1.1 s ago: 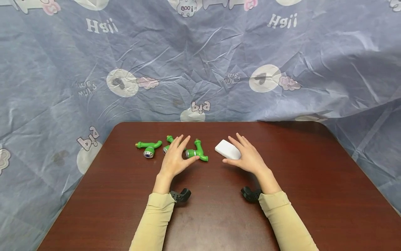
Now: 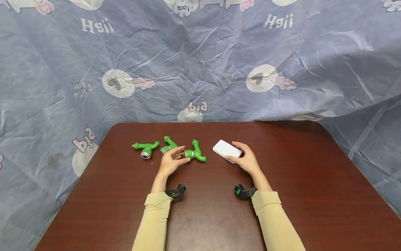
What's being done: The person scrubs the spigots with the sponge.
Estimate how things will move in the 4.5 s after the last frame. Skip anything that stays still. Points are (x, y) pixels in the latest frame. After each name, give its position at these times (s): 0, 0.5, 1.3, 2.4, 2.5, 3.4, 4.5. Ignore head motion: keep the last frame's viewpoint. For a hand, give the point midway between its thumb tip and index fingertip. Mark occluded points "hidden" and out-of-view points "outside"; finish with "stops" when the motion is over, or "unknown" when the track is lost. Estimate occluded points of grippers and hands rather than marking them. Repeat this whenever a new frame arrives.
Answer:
green spigot: (195, 153) (195, 153) (198, 144) (208, 145) (201, 147) (209, 145) (209, 143)
white sponge: (227, 151) (227, 151) (221, 140) (217, 135) (212, 139) (223, 136) (231, 133)
left hand: (191, 153) (192, 153) (194, 145) (204, 145) stops
right hand: (234, 149) (234, 152) (229, 146) (226, 142) (221, 147) (231, 143) (238, 140)

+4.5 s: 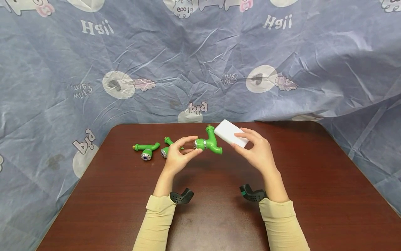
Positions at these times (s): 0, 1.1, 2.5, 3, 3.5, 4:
white sponge: (231, 134) (223, 137) (233, 127) (232, 129) (226, 135) (222, 137)
left hand: (203, 144) (208, 149) (210, 152) (209, 150) (205, 145) (203, 143)
right hand: (238, 141) (233, 145) (239, 137) (239, 138) (233, 143) (230, 144)

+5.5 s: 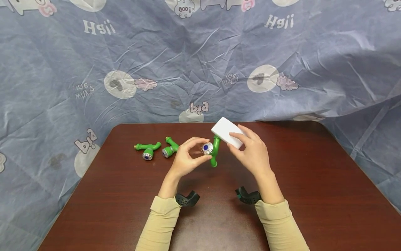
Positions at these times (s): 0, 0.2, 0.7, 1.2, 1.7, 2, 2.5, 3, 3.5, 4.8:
green spigot: (214, 150) (214, 150) (209, 146) (203, 144) (200, 145) (207, 143) (202, 140) (200, 141) (195, 144) (202, 146)
white sponge: (228, 133) (232, 130) (225, 139) (223, 139) (219, 141) (224, 133) (229, 131) (220, 137) (214, 140) (217, 140)
left hand: (215, 149) (214, 149) (209, 143) (204, 142) (209, 145) (208, 144) (204, 141) (204, 141) (205, 142) (207, 143)
right hand: (235, 139) (238, 137) (233, 145) (232, 146) (229, 148) (232, 142) (236, 138) (229, 144) (225, 146) (227, 147)

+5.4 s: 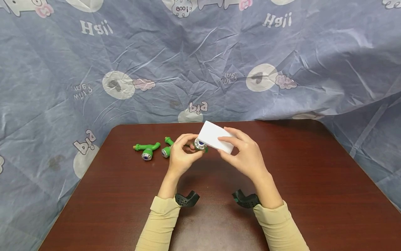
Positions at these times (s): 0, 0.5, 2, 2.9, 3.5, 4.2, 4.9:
green spigot: (201, 145) (201, 144) (207, 147) (211, 143) (212, 141) (204, 135) (206, 134)
white sponge: (216, 137) (216, 137) (216, 139) (222, 132) (229, 130) (224, 136) (229, 136)
right hand: (224, 145) (224, 145) (225, 146) (230, 140) (236, 137) (234, 143) (238, 143)

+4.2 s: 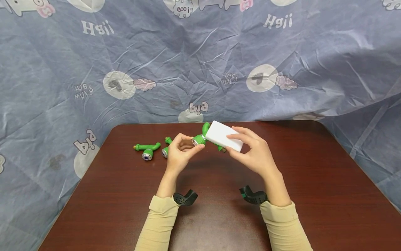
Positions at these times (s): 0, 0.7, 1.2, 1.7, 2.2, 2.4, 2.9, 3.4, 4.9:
green spigot: (204, 135) (206, 135) (201, 146) (210, 136) (210, 136) (209, 136) (199, 132) (204, 136) (200, 139)
white sponge: (224, 137) (230, 137) (217, 139) (235, 128) (228, 133) (229, 134) (237, 135) (229, 131) (224, 135)
right hand: (234, 143) (238, 143) (227, 147) (242, 135) (237, 138) (237, 139) (245, 138) (237, 137) (232, 141)

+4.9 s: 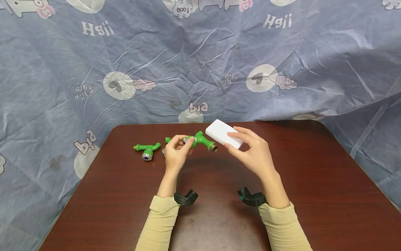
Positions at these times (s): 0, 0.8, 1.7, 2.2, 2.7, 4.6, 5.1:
green spigot: (200, 139) (199, 146) (188, 143) (197, 140) (198, 135) (198, 153) (198, 153)
white sponge: (224, 135) (219, 141) (211, 144) (226, 134) (234, 129) stops
left hand: (196, 138) (196, 142) (193, 140) (193, 138) (197, 138) (174, 142) (169, 147)
right hand: (232, 141) (226, 148) (220, 151) (234, 141) (242, 136) stops

